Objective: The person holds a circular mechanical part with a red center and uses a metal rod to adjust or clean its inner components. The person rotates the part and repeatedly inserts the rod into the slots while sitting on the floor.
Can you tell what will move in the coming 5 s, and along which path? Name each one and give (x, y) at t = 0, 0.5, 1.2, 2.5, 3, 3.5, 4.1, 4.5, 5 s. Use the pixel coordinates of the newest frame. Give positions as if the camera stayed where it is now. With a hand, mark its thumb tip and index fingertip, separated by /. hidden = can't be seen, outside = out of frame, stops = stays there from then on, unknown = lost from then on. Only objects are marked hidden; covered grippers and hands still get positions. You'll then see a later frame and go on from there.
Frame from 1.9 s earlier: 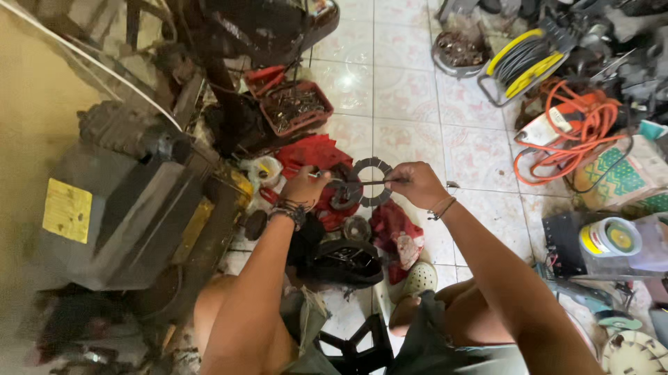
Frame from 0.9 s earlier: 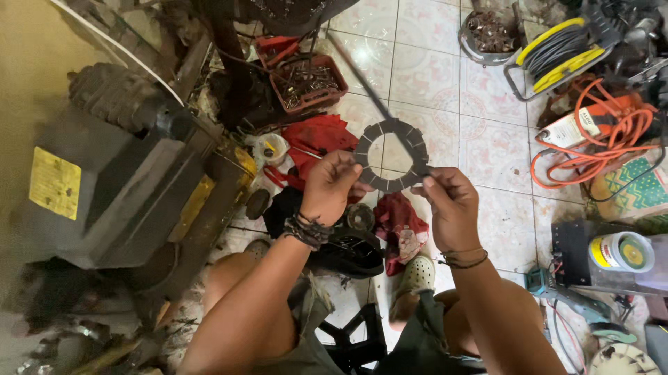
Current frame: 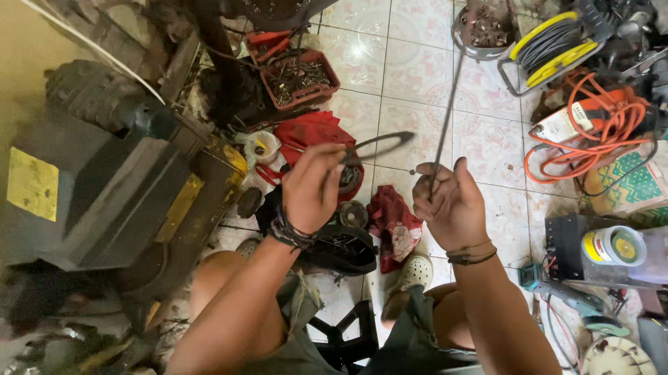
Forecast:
dark grooved clutch friction ring: (376, 147) (420, 152) (405, 172) (364, 119) (326, 116) (341, 120) (342, 125) (336, 124) (330, 123)
hacksaw blade: (448, 115) (520, 102) (489, 109) (472, 96) (385, 138) (394, 147) (382, 158) (371, 153) (371, 157)
left hand: (337, 158)/(347, 157) (331, 155)/(328, 137) (362, 179)/(377, 174) (376, 154)/(372, 143) (345, 146)/(343, 135) (356, 152)/(354, 142) (356, 156)/(354, 147) (353, 153)/(350, 144) (343, 148)/(338, 136)
right hand: (464, 161)/(419, 167) (458, 166)/(455, 169) (445, 170)/(444, 175) (446, 164)/(432, 147) (418, 218)/(413, 188) (410, 213)/(401, 196) (408, 214)/(400, 181) (404, 217)/(394, 181) (400, 217)/(391, 177)

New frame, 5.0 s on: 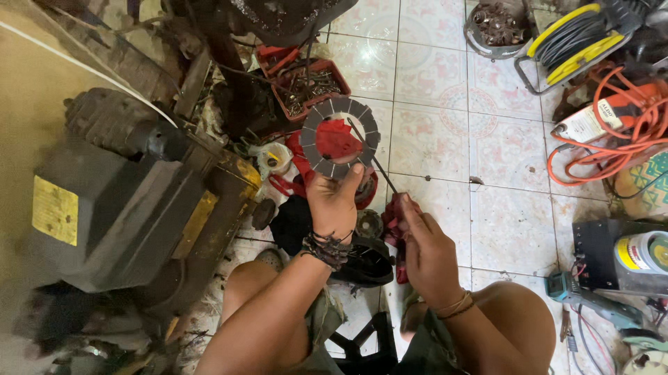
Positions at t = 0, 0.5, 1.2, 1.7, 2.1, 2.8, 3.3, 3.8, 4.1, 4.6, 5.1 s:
dark grooved clutch friction ring: (339, 138) (335, 138) (321, 132) (335, 136) (326, 133) (322, 129) (340, 129) (404, 167) (414, 181) (375, 149) (372, 149)
hacksaw blade: (382, 172) (381, 174) (377, 177) (378, 173) (378, 178) (379, 177) (426, 155) (474, 162) (476, 163) (410, 183) (409, 181)
left hand: (353, 163)/(348, 151) (351, 166)/(345, 153) (345, 157)/(343, 150) (353, 160)/(350, 153) (344, 161)/(341, 152) (343, 156)/(337, 146) (356, 159)/(354, 148) (403, 200)/(405, 191) (410, 209)/(414, 199) (375, 181)/(376, 173) (376, 181)/(378, 173)
right hand: (415, 232)/(403, 192) (413, 232)/(401, 193) (409, 233)/(393, 195) (408, 229)/(395, 191) (409, 230)/(392, 193) (412, 231)/(395, 192) (429, 221)/(440, 183) (449, 209)/(441, 189) (444, 207)/(439, 196) (434, 213)/(418, 234) (434, 212)/(417, 230)

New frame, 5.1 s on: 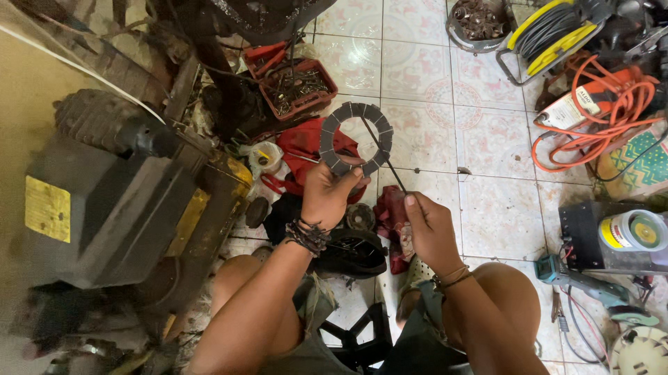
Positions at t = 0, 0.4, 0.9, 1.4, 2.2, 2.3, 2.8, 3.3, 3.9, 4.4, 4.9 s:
dark grooved clutch friction ring: (355, 140) (350, 136) (316, 120) (309, 118) (325, 125) (333, 128) (337, 132) (347, 138) (308, 118) (318, 122) (405, 168)
hacksaw blade: (391, 169) (388, 166) (377, 165) (375, 166) (377, 167) (379, 164) (379, 163) (382, 164) (373, 168) (413, 149) (475, 146)
left hand: (360, 171)/(361, 163) (353, 167)/(355, 159) (325, 148)/(323, 136) (318, 146)/(315, 133) (333, 154)/(332, 142) (340, 158)/(340, 148) (340, 160)/(341, 153) (353, 168)/(353, 159) (319, 146)/(317, 136) (333, 149)/(331, 138) (413, 201)/(416, 188)
right hand: (416, 198)/(402, 215) (416, 198)/(402, 219) (412, 199)/(406, 223) (411, 200)/(409, 226) (410, 199)/(402, 223) (411, 199)/(404, 221) (407, 200)/(402, 223) (407, 199)/(400, 223) (407, 201)/(402, 226) (423, 195)/(399, 199) (438, 184)/(433, 186)

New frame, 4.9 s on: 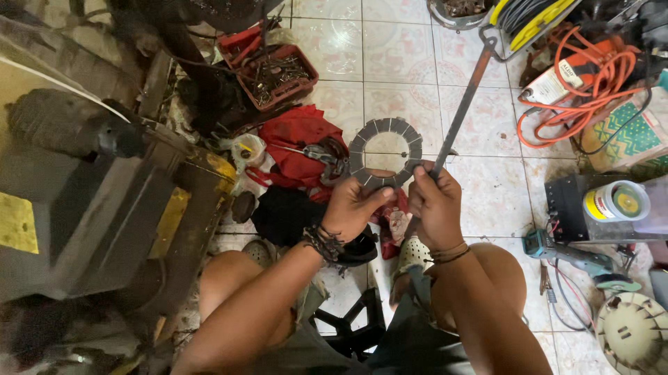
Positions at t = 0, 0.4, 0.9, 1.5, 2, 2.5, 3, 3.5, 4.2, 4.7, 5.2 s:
dark grooved clutch friction ring: (385, 153) (382, 169) (380, 170) (346, 145) (341, 145) (344, 146) (323, 135) (324, 133) (327, 134) (326, 135) (318, 132)
hacksaw blade: (455, 127) (452, 126) (457, 126) (396, 129) (364, 143) (361, 143) (359, 154) (362, 153) (358, 151) (357, 154) (353, 153)
left hand: (395, 186)/(398, 174) (386, 190)/(385, 180) (397, 199)/(396, 184) (366, 171)/(364, 163) (364, 169)/(361, 160) (366, 170)/(363, 161) (348, 158)/(344, 151) (346, 156)/(345, 148) (350, 158)/(347, 151) (349, 158)/(346, 150) (342, 155)/(339, 148)
right hand: (420, 168)/(415, 171) (421, 166)/(418, 174) (424, 166)/(419, 171) (419, 180)/(393, 183) (396, 186)/(386, 212) (393, 185)/(385, 212) (390, 187)/(386, 213) (387, 197)/(380, 164) (386, 198)/(373, 163) (385, 199)/(367, 166) (383, 199)/(365, 167)

